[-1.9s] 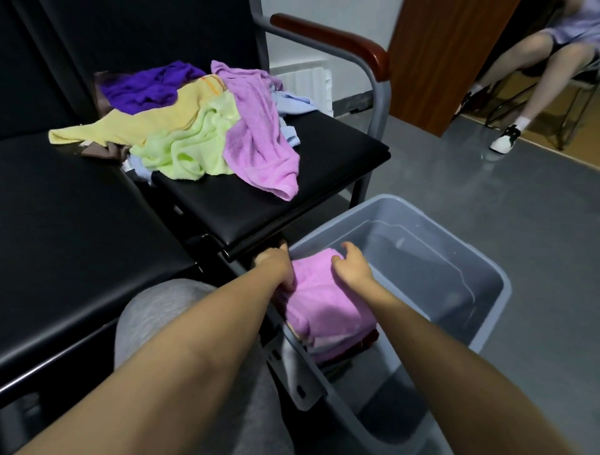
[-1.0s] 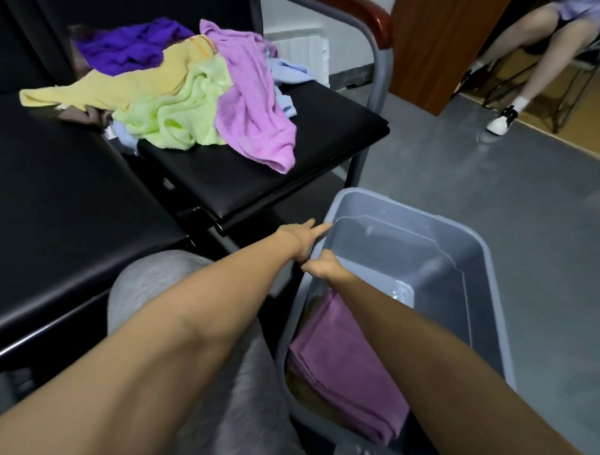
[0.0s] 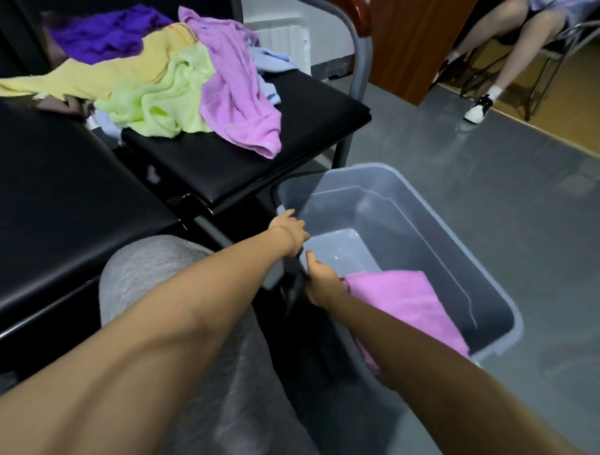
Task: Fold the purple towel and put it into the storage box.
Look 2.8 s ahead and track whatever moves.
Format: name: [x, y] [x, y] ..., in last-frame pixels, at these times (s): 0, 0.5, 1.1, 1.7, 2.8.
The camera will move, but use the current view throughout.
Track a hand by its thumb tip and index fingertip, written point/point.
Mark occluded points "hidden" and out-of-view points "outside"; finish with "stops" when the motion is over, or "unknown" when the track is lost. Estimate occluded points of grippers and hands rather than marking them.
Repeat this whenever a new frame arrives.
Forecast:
gray plastic storage box: [394, 267] [348, 236] [362, 240] [354, 247] [363, 271]
left hand: [298, 246]/[305, 233] [296, 256]/[299, 252] [272, 268]/[267, 264] [317, 322]/[306, 317] [302, 242]/[296, 251]
right hand: [306, 273]/[309, 254] [306, 277]/[312, 273] [316, 282]/[341, 297] [365, 289]/[390, 305] [307, 253]/[301, 261]

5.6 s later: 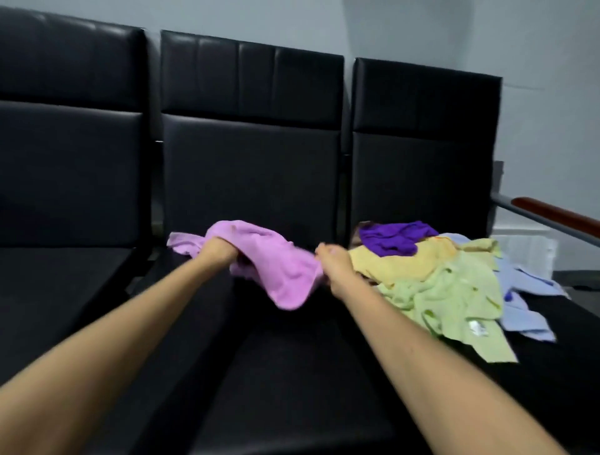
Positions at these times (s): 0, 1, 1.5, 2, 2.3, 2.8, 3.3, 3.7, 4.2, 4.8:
light purple towel: [267, 258] [240, 278] [235, 283] [241, 279] [234, 313] [239, 295] [266, 266] [253, 191] [266, 248] [278, 227]
left hand: [232, 268]/[232, 254] [231, 342]/[214, 304] [185, 265]/[194, 258] [194, 273]/[203, 270] [211, 338]/[215, 315] [193, 302]/[206, 292] [210, 247]/[213, 246] [199, 129]/[175, 134] [209, 185]/[213, 182] [210, 248]/[218, 240]
right hand: [316, 255]/[307, 261] [311, 287]/[309, 283] [285, 325]/[285, 281] unknown

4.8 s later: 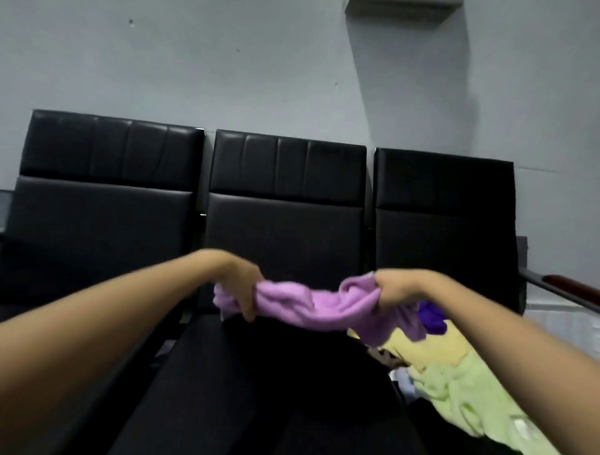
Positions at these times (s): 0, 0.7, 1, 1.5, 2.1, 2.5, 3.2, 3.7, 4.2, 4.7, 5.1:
light purple towel: [314, 308] [306, 401] [295, 372] [284, 386] [289, 415] [298, 442] [295, 268] [288, 390] [288, 406] [264, 420] [279, 428]
left hand: [251, 327]/[257, 317] [250, 370]/[249, 365] [233, 341]/[240, 337] [237, 331]/[234, 326] [231, 367]/[224, 358] [227, 360]/[220, 350] [217, 185]/[228, 182] [178, 330]/[192, 339] [251, 351]/[266, 332] [303, 397]/[284, 373] [257, 392]/[247, 389]
right hand: [378, 322]/[347, 311] [337, 361]/[340, 363] [334, 307]/[332, 320] [335, 334]/[327, 311] [342, 375]/[340, 373] [359, 344]/[348, 334] [398, 216]/[382, 210] [393, 336]/[382, 334] [348, 348]/[347, 347] [340, 377]/[334, 371] [338, 404]/[337, 407]

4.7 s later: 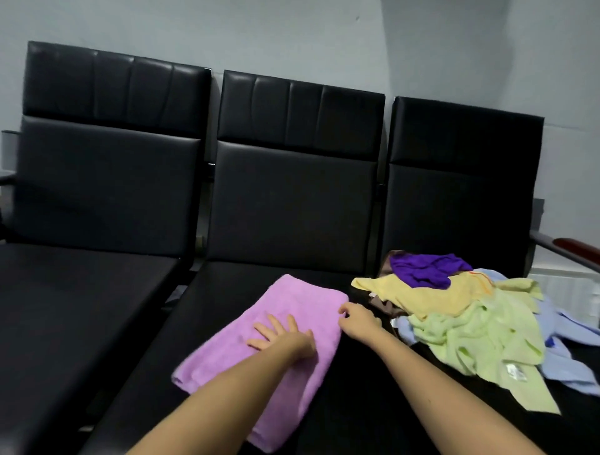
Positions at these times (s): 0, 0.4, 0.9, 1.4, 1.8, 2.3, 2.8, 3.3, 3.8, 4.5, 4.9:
light purple towel: [272, 352] [286, 359] [283, 358] [280, 352] [316, 234] [309, 323] [307, 323] [320, 335] [358, 343] outside outside
left hand: [308, 335]/[291, 315] [266, 329]/[256, 327] [250, 317]/[244, 310] [259, 307]/[251, 303] [284, 212]/[289, 205] [262, 327]/[252, 337] [286, 318]/[270, 313] [298, 319]/[284, 318] [342, 322]/[329, 328] outside outside
right hand: [344, 320]/[338, 315] [341, 343]/[339, 345] [321, 343]/[330, 345] [334, 323]/[338, 322] [363, 228]/[363, 215] [366, 322]/[370, 318] [331, 305]/[342, 313] [342, 318]/[343, 315] [389, 325]/[382, 312] outside outside

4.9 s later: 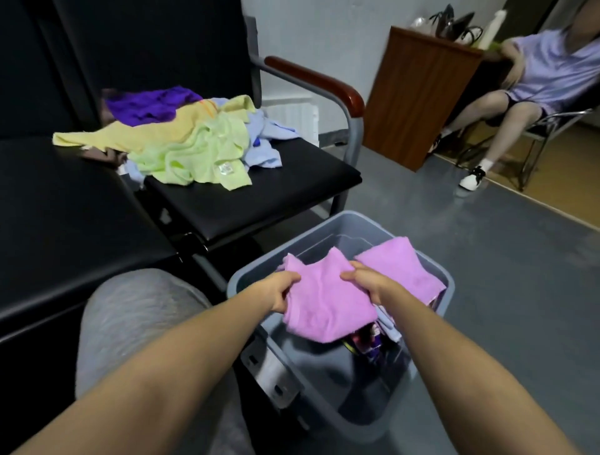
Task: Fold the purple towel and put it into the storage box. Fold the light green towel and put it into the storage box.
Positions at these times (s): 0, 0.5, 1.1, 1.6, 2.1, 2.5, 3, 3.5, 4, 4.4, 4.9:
light purple towel: [325, 298] [331, 340] [324, 369] [324, 369] hidden hidden hidden hidden hidden hidden hidden
light green towel: [199, 152] [199, 152] [199, 152] [199, 152] [199, 152] [205, 145] [208, 135] [209, 131] [234, 120] [216, 125] [51, 46]
left hand: [301, 283]/[307, 286] [313, 314]/[317, 309] [311, 318]/[308, 322] [313, 272]/[314, 274] [209, 160]/[209, 161] [184, 160]/[194, 157] [222, 163]/[212, 144] [207, 90]/[218, 97] [227, 160]/[210, 134] [184, 103]/[198, 105] outside
right hand: [343, 279]/[338, 270] [359, 343]/[354, 336] [352, 354]/[355, 367] [309, 284]/[306, 294] [229, 171]/[226, 178] [217, 166]/[226, 140] [217, 102]/[212, 111] [205, 108]/[210, 100] [230, 67]/[224, 67] [215, 76]/[201, 81] [53, 32]/[89, 32]

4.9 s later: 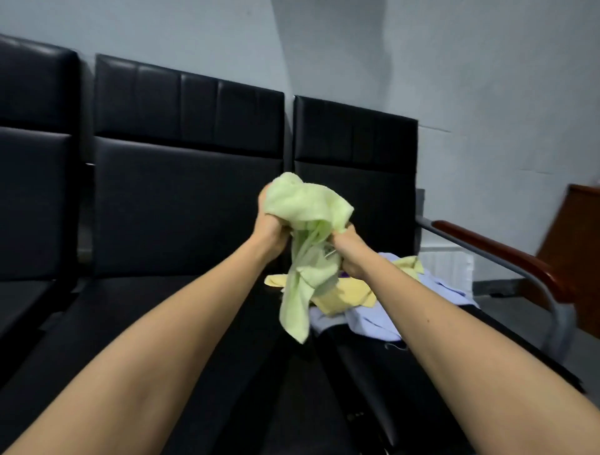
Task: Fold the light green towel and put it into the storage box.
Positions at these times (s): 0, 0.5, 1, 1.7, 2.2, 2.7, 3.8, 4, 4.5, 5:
light green towel: [307, 239] [200, 292] [189, 312] [188, 318] [184, 316] [184, 319] [195, 327] [193, 349] [207, 217] [192, 257]
left hand: [290, 189]/[293, 193] [221, 342]/[221, 291] [165, 323]/[173, 319] [146, 309]/[159, 302] [147, 317]/[147, 317] [155, 335]/[155, 331] [128, 351]/[144, 339] unknown
right hand: [313, 232]/[328, 226] [206, 308]/[203, 310] [219, 335]/[217, 329] [253, 326]/[246, 308] [237, 340]/[239, 324] [204, 342]/[214, 316] [249, 318]/[251, 315] [247, 352]/[248, 349] [265, 183]/[259, 173] [270, 252]/[260, 249]

